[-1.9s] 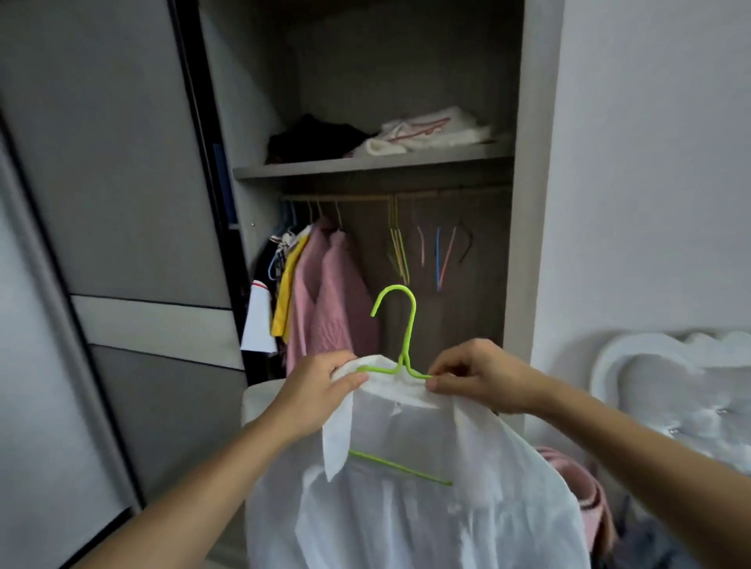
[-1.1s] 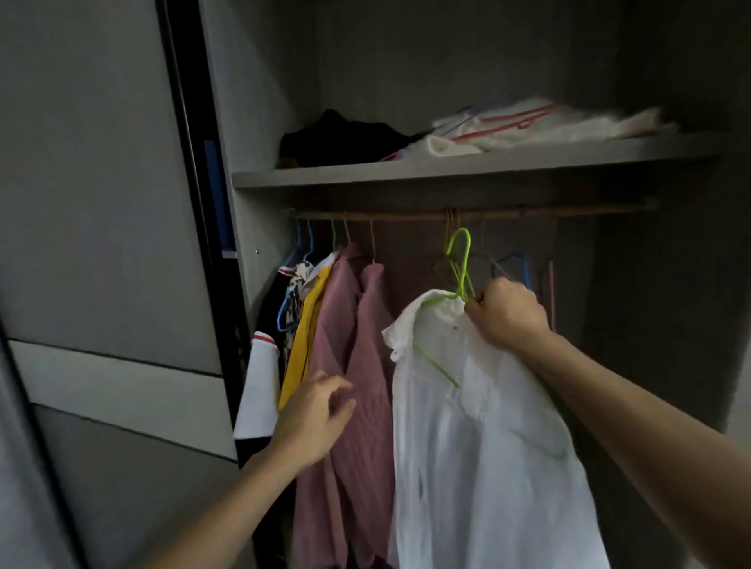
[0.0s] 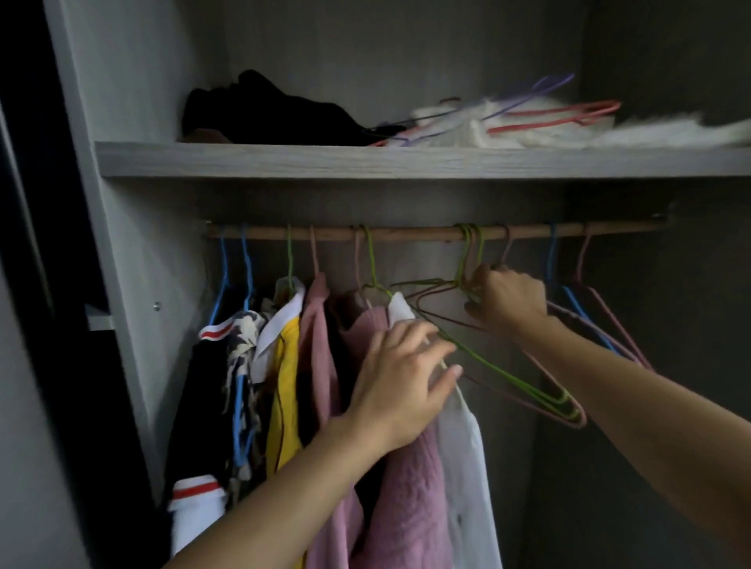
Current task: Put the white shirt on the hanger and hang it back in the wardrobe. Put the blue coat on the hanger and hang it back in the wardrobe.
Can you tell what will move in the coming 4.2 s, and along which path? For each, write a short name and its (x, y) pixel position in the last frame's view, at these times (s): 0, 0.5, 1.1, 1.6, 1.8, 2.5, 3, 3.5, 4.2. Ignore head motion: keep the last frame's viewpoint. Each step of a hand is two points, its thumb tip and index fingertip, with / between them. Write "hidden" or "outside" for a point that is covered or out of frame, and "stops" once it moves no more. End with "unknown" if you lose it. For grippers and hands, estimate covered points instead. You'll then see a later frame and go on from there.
green wire hanger: (460, 284) (444, 260) outside hidden hidden hidden hidden hidden hidden
left hand: (457, 365)/(451, 350) (421, 396)/(407, 401) outside unknown
right hand: (467, 302)/(479, 283) (474, 279)/(476, 276) outside unknown

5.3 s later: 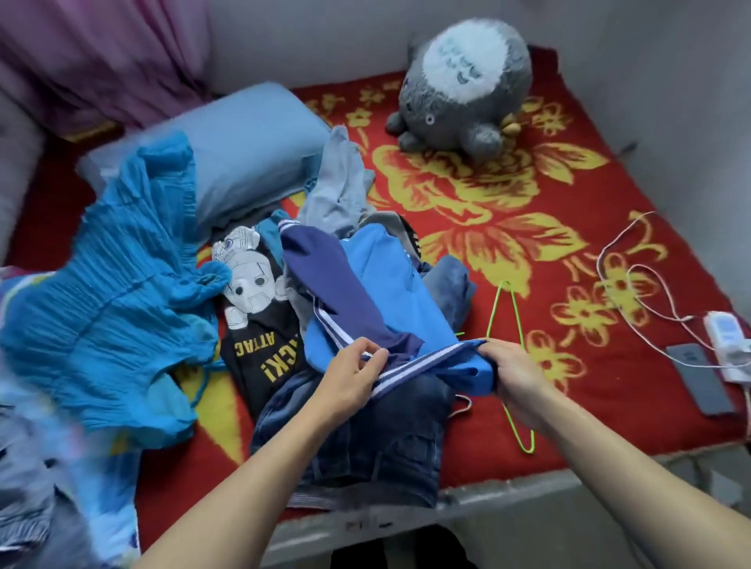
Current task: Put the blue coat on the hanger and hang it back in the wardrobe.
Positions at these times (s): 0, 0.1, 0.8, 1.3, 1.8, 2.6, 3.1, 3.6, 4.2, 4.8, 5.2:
green wire hanger: (499, 340) (499, 340) (499, 340) (499, 340) (499, 340) (499, 340) (499, 340) (491, 304) (354, 325) (265, 377) (273, 430)
blue jacket with striped trim: (381, 311) (388, 309) (311, 359) (349, 512) (359, 545) (360, 417) (369, 414) (362, 403) (330, 414) (320, 430) (327, 450)
left hand: (392, 355)/(385, 361) (420, 394)/(400, 359) outside unknown
right hand: (472, 357)/(462, 359) (492, 335)/(482, 339) unknown

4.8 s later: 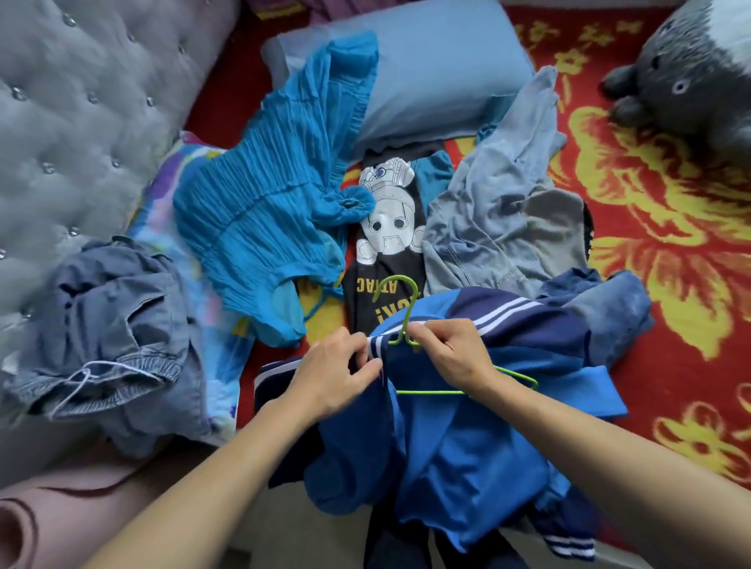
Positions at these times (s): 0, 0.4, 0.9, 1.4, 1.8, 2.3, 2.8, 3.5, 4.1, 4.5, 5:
green wire hanger: (405, 338) (410, 405) (408, 320) (472, 282) (371, 293) (426, 181) hidden hidden hidden hidden hidden
blue jacket with striped trim: (452, 422) (450, 441) (439, 422) (434, 431) (382, 433) (426, 417) outside hidden hidden hidden hidden
left hand: (380, 364)/(358, 370) (381, 412)/(354, 395) (384, 338)/(374, 335) (423, 292)/(424, 264) (297, 284)/(311, 282) (266, 279)/(249, 252) unknown
right hand: (414, 321)/(433, 352) (405, 385)/(427, 348) (635, 309)/(620, 288) (498, 310)/(501, 281) (413, 316)/(446, 313) (556, 181)/(589, 192) unknown

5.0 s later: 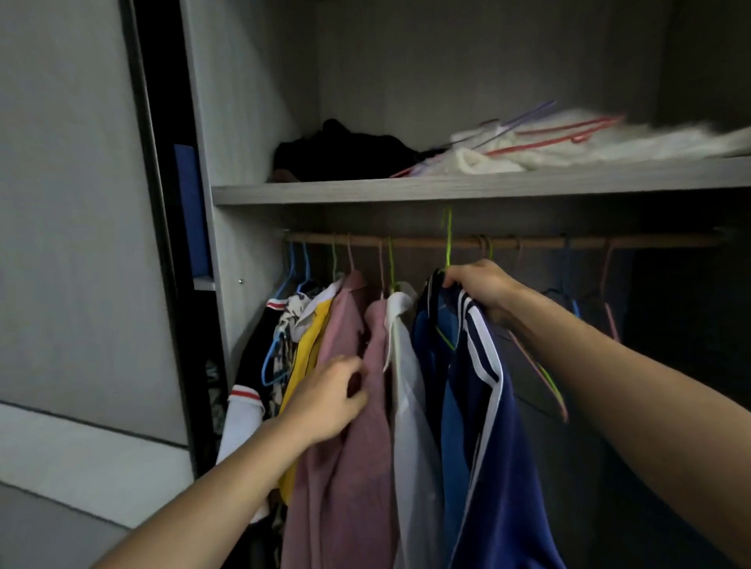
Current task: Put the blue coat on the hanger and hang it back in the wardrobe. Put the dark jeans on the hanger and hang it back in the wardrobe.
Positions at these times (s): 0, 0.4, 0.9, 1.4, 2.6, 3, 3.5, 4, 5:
green wire hanger: (448, 267) (421, 267) (416, 281) (416, 281) hidden hidden hidden hidden hidden
blue jacket with striped trim: (481, 440) (411, 382) (386, 396) (386, 396) hidden hidden hidden hidden hidden
pink wire hanger: (486, 290) (486, 290) (490, 286) (500, 276) hidden hidden hidden hidden hidden
left hand: (373, 387)/(369, 372) (365, 334)/(365, 319) (420, 308)/(423, 303) (413, 330)/(417, 331) unknown
right hand: (444, 287)/(443, 291) (417, 283)/(415, 286) (456, 303)/(470, 289) (492, 302)/(494, 286) unknown

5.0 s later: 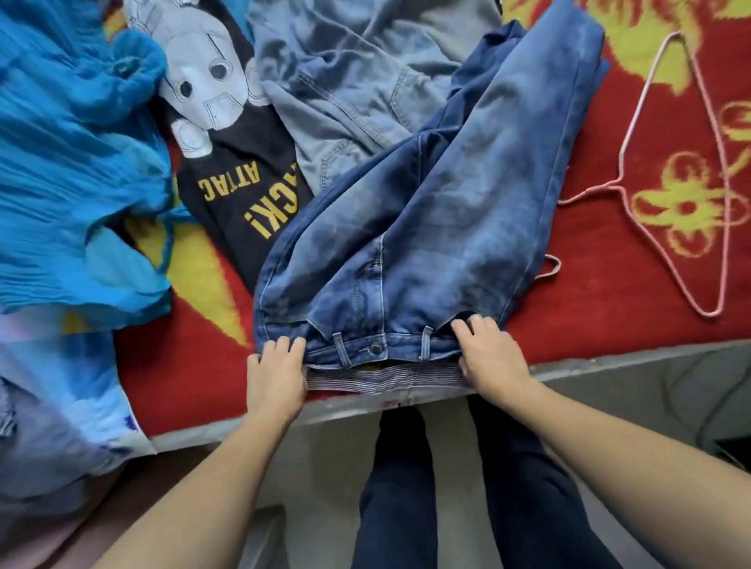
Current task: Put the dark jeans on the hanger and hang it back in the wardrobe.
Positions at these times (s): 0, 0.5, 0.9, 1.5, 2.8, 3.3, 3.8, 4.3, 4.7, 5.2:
pink wire hanger: (620, 185) (620, 185) (620, 185) (620, 185) (620, 185) (620, 185) (743, 73) outside outside outside
dark blue jeans: (428, 223) (438, 275) (542, 348) hidden (465, 293) (467, 272) (487, 261) (469, 256) (463, 262) (424, 271)
left hand: (303, 380)/(299, 359) (279, 491)/(296, 439) outside unknown
right hand: (471, 369)/(463, 340) (556, 432)/(546, 407) outside unknown

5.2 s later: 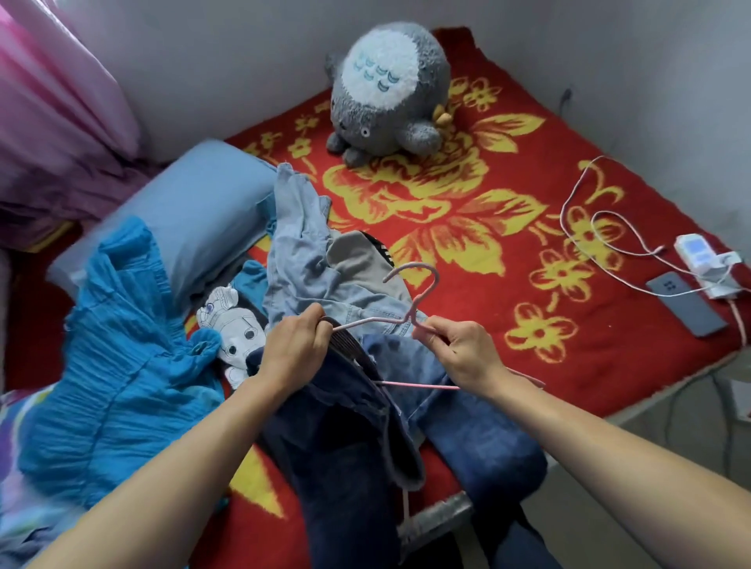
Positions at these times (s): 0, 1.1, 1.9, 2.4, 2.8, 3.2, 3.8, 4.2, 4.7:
pink wire hanger: (410, 320) (386, 337) (299, 371) (339, 343) (300, 348) (325, 278) (305, 196) (245, 232) (27, 244)
dark blue jeans: (375, 428) (421, 440) (395, 453) (418, 461) (385, 466) (366, 437) (360, 455) (274, 434) (229, 519)
left hand: (325, 320)/(315, 331) (402, 338)/(379, 334) (311, 355)/(293, 381) (347, 331)/(325, 363) (308, 373)/(305, 363) (147, 344)/(170, 343) (176, 309)/(164, 337) (105, 325)/(76, 353) outside
right hand: (413, 328)/(423, 341) (505, 346)/(530, 305) (495, 396)/(488, 400) (437, 298)/(428, 297) (385, 340)/(406, 332) (412, 287)/(458, 292) (431, 201)/(478, 238) (462, 96)/(474, 134) (126, 251)/(231, 268)

